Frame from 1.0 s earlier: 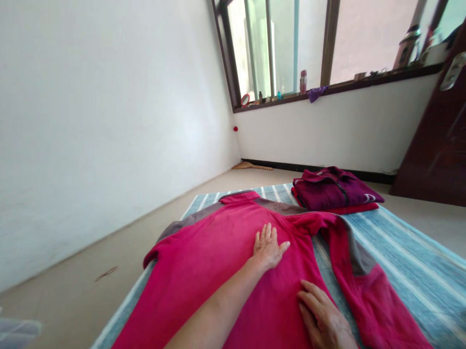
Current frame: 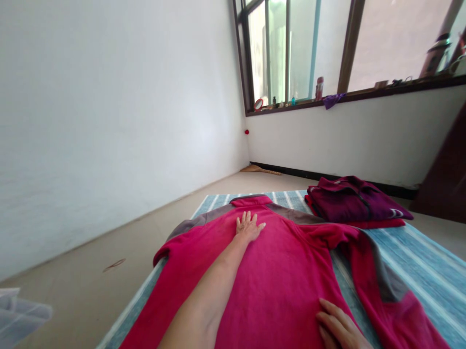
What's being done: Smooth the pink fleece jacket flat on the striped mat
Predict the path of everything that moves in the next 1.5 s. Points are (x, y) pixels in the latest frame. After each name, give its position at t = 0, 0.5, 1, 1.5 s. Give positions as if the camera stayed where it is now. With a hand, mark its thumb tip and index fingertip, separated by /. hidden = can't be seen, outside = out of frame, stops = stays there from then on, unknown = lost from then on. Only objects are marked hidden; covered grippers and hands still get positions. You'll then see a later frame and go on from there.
left hand: (264, 224)/(255, 215) (265, 222)/(256, 214) (266, 233)/(256, 223) (267, 251)/(254, 237)

